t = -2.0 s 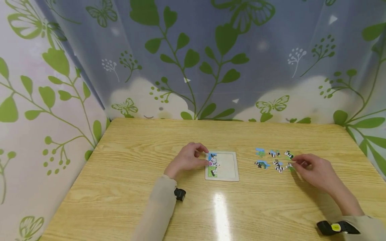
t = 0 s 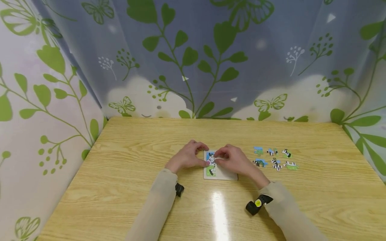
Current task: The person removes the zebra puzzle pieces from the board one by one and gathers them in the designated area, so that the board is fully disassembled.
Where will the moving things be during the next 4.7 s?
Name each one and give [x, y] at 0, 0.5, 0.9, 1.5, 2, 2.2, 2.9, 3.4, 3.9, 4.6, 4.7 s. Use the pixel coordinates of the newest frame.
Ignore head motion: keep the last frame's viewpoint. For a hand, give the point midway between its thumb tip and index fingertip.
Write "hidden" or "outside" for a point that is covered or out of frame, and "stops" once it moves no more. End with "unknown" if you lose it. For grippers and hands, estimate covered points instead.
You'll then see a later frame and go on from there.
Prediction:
blue puzzle piece with zebra head: [210, 156] [210, 156] [211, 155] [216, 157] [231, 163] [242, 167] [262, 175] stops
right hand: [214, 157] [214, 157] [214, 156] [219, 157] [234, 163] [244, 166] [262, 175] [263, 173] [247, 161] [218, 158] [216, 159]

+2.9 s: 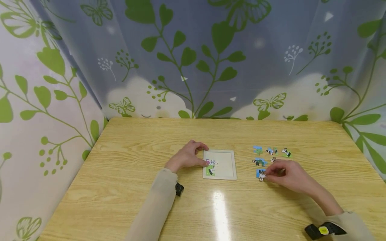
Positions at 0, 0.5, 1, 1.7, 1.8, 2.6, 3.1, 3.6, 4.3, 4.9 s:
puzzle piece with pink zebra nose: [211, 163] [211, 163] [211, 163] [211, 163] [211, 163] [210, 162] [211, 160] [232, 159] [265, 165] [278, 177]
left hand: [208, 155] [208, 156] [207, 159] [207, 158] [207, 158] [207, 158] [207, 158] [207, 158] [206, 160] [206, 165]
right hand: [262, 174] [262, 172] [246, 160] [217, 158] [215, 159] [214, 159] [215, 158] [234, 156] [266, 163] [277, 172]

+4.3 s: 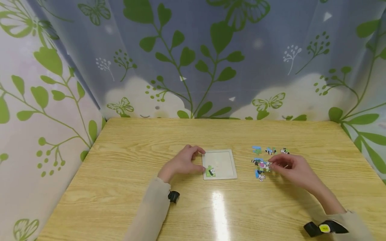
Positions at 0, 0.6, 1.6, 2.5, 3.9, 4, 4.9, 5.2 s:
puzzle piece with pink zebra nose: [264, 165] [277, 177] hidden [277, 176] stops
green corner puzzle piece with black hoof: [210, 172] [210, 172] [210, 172] [210, 172] [211, 171] [212, 169] [236, 162] [246, 164]
right hand: [265, 163] [276, 172] [259, 163] [219, 162] [213, 164] [214, 162] [236, 157] [244, 158]

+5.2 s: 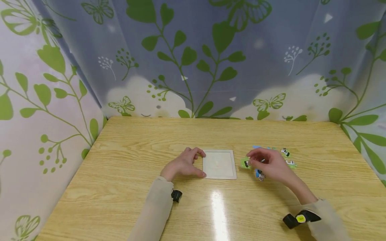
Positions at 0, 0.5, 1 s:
green corner puzzle piece with black hoof: [246, 163] [263, 167] [284, 171]
right hand: [245, 158] [261, 161] [281, 164]

